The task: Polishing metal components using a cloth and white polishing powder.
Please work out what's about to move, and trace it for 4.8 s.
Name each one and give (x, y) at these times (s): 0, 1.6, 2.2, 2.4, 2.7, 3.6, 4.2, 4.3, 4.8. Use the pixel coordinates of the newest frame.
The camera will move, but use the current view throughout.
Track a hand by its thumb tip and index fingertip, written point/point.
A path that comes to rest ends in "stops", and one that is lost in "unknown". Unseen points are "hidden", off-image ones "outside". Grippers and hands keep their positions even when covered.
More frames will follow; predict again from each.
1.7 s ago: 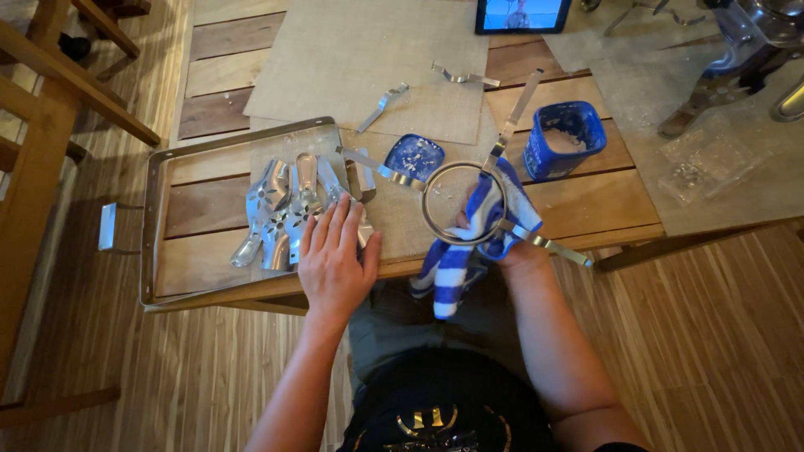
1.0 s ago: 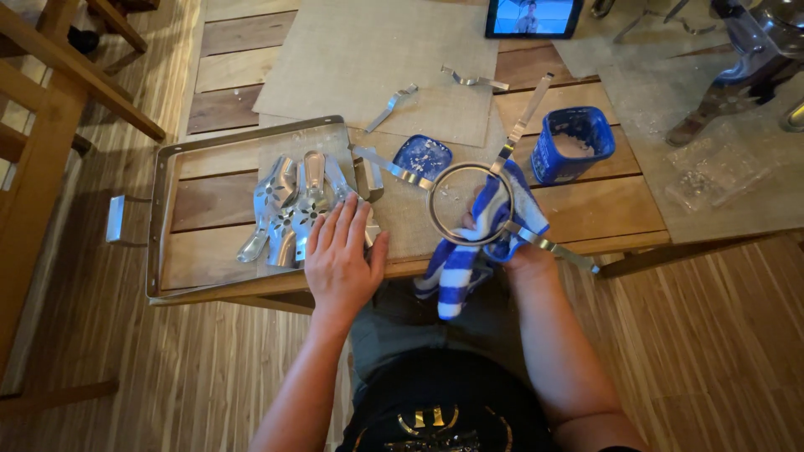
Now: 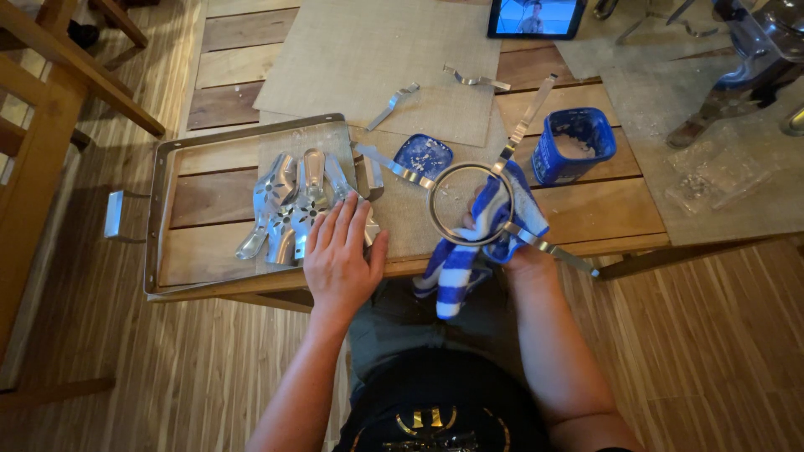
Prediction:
metal ring with three arms: (471, 203) (445, 216) (430, 266) (421, 272) (451, 238) (453, 231) (421, 263) (416, 271) (434, 221)
blue and white striped cloth: (482, 239) (474, 250) (476, 274) (459, 276) (499, 257) (480, 271) (471, 274) (467, 275) (464, 256)
right hand: (508, 257)/(496, 244) (490, 215)/(474, 206) (472, 239)/(451, 250) (446, 242)/(432, 246) (496, 218)/(476, 231) (502, 253)/(491, 253) (466, 241)/(449, 241) (457, 242)/(442, 242) (500, 214)/(462, 203)

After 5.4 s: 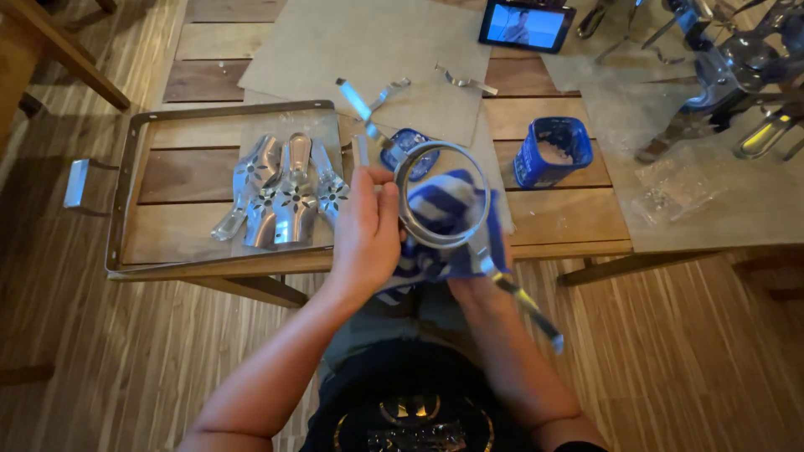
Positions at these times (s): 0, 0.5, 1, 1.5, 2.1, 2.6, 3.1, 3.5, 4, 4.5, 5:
metal ring with three arms: (442, 195) (456, 221) (457, 229) (452, 225) (493, 199) (485, 200) (482, 212) (475, 218) stops
blue and white striped cloth: (446, 231) (437, 227) (433, 285) (425, 244) (443, 219) (436, 242) (431, 215) (434, 265) (418, 228) (426, 232) (413, 229)
left hand: (394, 186)/(391, 185) (413, 217)/(407, 212) (409, 212)/(404, 208) (408, 215)/(403, 215) (428, 221)/(412, 216) (425, 232)/(414, 233) (433, 258)/(422, 260) (421, 253)/(409, 255) (433, 273)/(425, 277) (422, 265)/(414, 266) (437, 286)/(435, 293)
right hand: (488, 204)/(450, 188) (425, 203)/(428, 190) (418, 235)/(406, 223) (421, 210)/(420, 202) (460, 177)/(456, 171) (442, 192)/(432, 188) (469, 179)/(463, 182) (432, 224)/(421, 216) (453, 185)/(448, 192) (426, 217)/(420, 211) (461, 179)/(459, 178)

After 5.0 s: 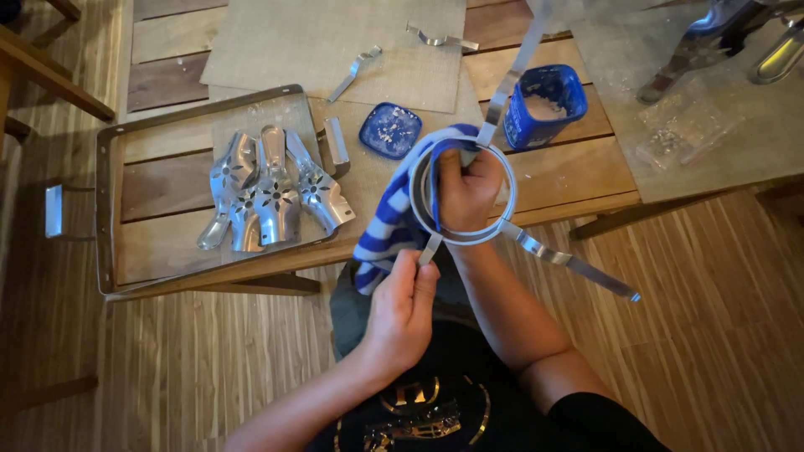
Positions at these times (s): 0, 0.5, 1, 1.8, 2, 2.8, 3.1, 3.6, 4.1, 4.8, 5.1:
metal ring with three arms: (462, 191) (453, 202) (441, 221) (419, 234) (414, 228) (409, 242) (410, 240) (452, 211) (444, 229) (432, 248) (434, 233)
blue and white striped cloth: (400, 207) (404, 239) (396, 260) (416, 310) (371, 258) (414, 297) (415, 294) (424, 238) (401, 244) (392, 238) (390, 251)
left hand: (429, 267)/(429, 273) (392, 198)/(376, 204) (390, 152)/(384, 162) (468, 223)/(448, 188) (479, 326)/(505, 285) (446, 235)/(435, 192) (438, 218)/(430, 174) (440, 271)/(441, 253) (462, 286)/(466, 266) (480, 294)/(476, 278) (466, 287)/(463, 274)
right hand: (444, 145)/(442, 144) (413, 182)/(404, 189) (397, 214)/(389, 220) (421, 213)/(391, 200) (375, 237)/(360, 234) (376, 221)/(361, 220) (377, 216)/(358, 204) (413, 208)/(401, 207) (423, 189)/(426, 195) (404, 226)/(397, 240) (408, 261)/(404, 267)

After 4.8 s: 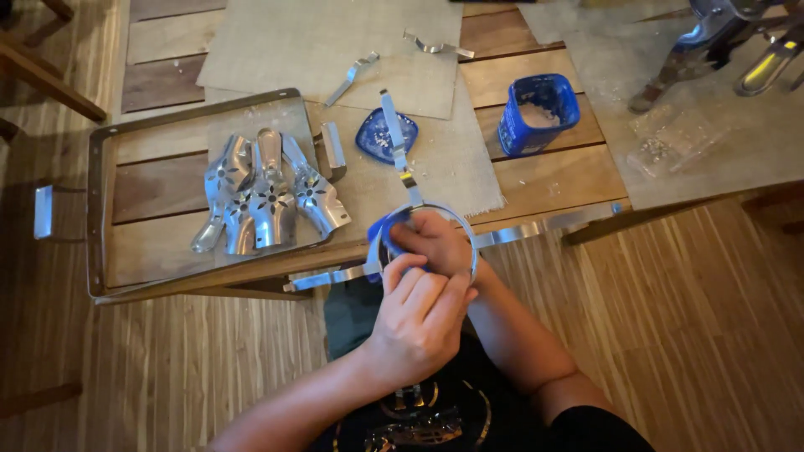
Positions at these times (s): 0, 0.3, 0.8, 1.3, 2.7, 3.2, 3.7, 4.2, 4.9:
metal ring with three arms: (423, 249) (425, 234) (404, 200) (459, 201) (408, 280) (386, 262) (388, 244) (395, 249) (387, 256)
blue and white striped cloth: (383, 239) (382, 252) (435, 229) (464, 235) (424, 286) (403, 272) (404, 246) (421, 242) (419, 227)
left hand: (470, 293)/(466, 278) (456, 287)/(453, 274) (431, 253)/(431, 235) (374, 243)/(357, 240) (368, 261)/(376, 242) (360, 229)/(360, 225) (357, 248)/(348, 241) (364, 265)/(353, 246) (366, 254)/(366, 269)
right hand: (396, 227)/(389, 241) (399, 261)/(396, 268) (458, 229)/(449, 225) (516, 185)/(481, 178) (412, 230)/(396, 245) (424, 245)/(397, 231) (420, 217)/(422, 197) (455, 191)/(444, 195) (444, 194)/(433, 192)

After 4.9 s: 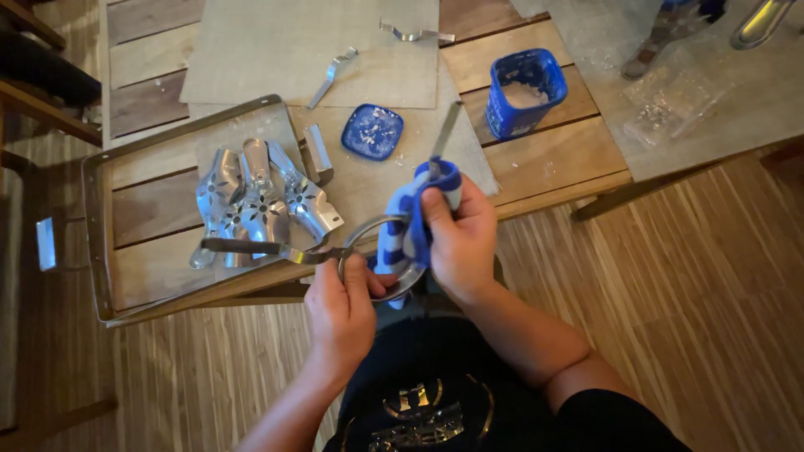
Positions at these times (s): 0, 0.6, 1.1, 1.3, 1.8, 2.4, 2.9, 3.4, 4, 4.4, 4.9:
metal ring with three arms: (382, 257) (369, 258) (377, 281) (376, 274) (376, 268) (389, 267) (394, 293) (416, 320) (373, 282) (380, 285) (378, 291)
blue and white striped cloth: (411, 226) (412, 236) (433, 205) (419, 215) (405, 234) (427, 230) (420, 221) (428, 238) (430, 228) (425, 229) (441, 214)
left hand: (361, 257)/(363, 271) (346, 277)/(340, 267) (356, 283)/(354, 279) (353, 277)/(352, 277) (353, 265)/(358, 269) (378, 287)/(367, 278) (355, 275)/(372, 287) (386, 276)/(416, 297) (323, 326)/(361, 274) (356, 305)/(351, 301) (357, 306)/(349, 307)
right hand: (434, 190)/(422, 188) (448, 177)/(431, 186) (472, 151)/(464, 150) (452, 167)/(438, 177) (415, 222)/(404, 209) (460, 171)/(437, 177) (472, 186)/(440, 186) (440, 236)/(434, 226) (435, 200)/(438, 185) (431, 187)/(418, 195) (487, 138)/(467, 144)

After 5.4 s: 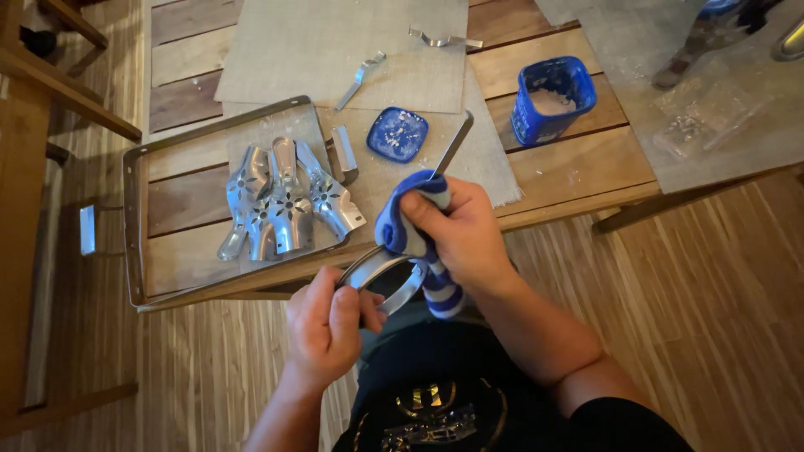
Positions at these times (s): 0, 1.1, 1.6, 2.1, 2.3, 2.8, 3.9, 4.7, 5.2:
metal ring with three arms: (381, 282) (394, 288) (377, 294) (322, 293) (280, 266) (275, 227) (302, 243) (351, 249) (374, 261)
blue and white striped cloth: (417, 236) (456, 220) (450, 231) (462, 222) (456, 207) (451, 237) (432, 257) (394, 269) (411, 270)
left hand: (348, 284)/(354, 300) (360, 300)/(363, 310) (349, 304)/(348, 317) (273, 304)/(302, 299) (213, 282)/(258, 280) (204, 249)/(247, 258) (252, 251)/(285, 265) (303, 249)/(331, 267) (354, 252)/(363, 249)
right hand: (410, 196)/(404, 203) (475, 148)/(464, 149) (472, 155)/(460, 161) (552, 114)/(505, 116) (577, 119)/(528, 109) (491, 214)/(466, 181) (510, 201)/(462, 195) (407, 256)/(387, 247) (408, 230)/(398, 242)

